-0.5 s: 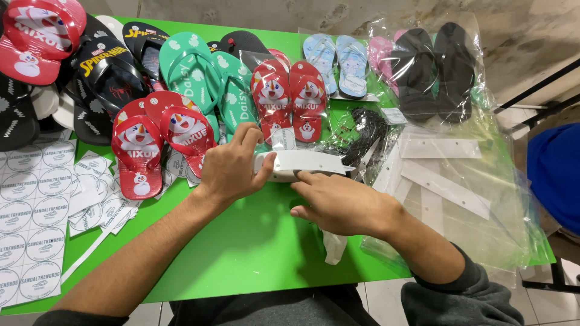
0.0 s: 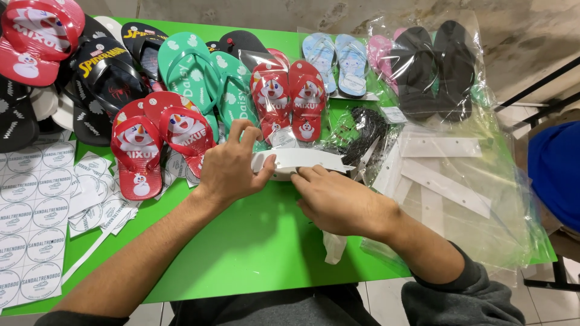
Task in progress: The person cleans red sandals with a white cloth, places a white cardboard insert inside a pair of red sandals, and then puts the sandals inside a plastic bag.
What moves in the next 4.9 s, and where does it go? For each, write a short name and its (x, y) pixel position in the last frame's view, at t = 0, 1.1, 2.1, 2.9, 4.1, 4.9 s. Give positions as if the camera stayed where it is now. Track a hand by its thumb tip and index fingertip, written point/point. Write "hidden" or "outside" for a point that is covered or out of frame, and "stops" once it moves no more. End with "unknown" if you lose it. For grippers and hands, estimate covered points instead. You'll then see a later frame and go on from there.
small white paper label: (284, 138) (279, 134) (276, 127) stops
left hand: (274, 159)/(259, 140) (275, 163)/(261, 144) (263, 160)/(262, 150) (274, 165)/(265, 149) (278, 173)/(270, 146) (244, 137)/(244, 128)
right hand: (300, 203)/(299, 188) (270, 176)/(296, 190) (259, 173)/(285, 170) (255, 177)/(272, 153) (341, 134)/(344, 133) (329, 133)/(334, 119)

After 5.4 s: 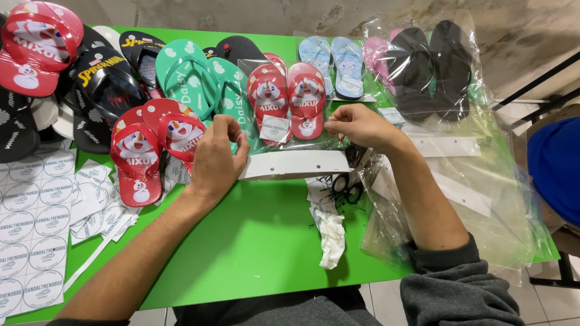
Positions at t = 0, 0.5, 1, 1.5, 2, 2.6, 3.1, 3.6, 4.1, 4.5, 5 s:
clear plastic bag with white header holding red sandals: (289, 116) (287, 111) (289, 116) (289, 113) (293, 104) (290, 108) (292, 106) (287, 108) (272, 99) (270, 95) (273, 90)
small white paper label: (275, 129) (270, 111) (276, 125) (276, 113) (280, 109) (277, 120) (273, 116) (270, 129) (258, 122) (257, 120) (262, 123)
left hand: (241, 136)/(236, 131) (225, 115)/(212, 119) (241, 125)/(229, 123) (246, 126)/(228, 120) (272, 154)/(251, 119) (246, 135)/(263, 131) (239, 133)/(235, 128) (210, 118)/(235, 118) (253, 136)/(233, 113) (250, 133)/(230, 110) (255, 138)/(233, 113)
right hand: (328, 125)/(329, 128) (329, 109)/(333, 115) (335, 118)/(336, 123) (334, 112)/(340, 110) (333, 146)/(341, 88) (322, 130)/(325, 118) (334, 127)/(333, 123) (333, 126)/(330, 127) (313, 124)/(333, 99) (313, 138)/(308, 132) (312, 122)/(311, 122)

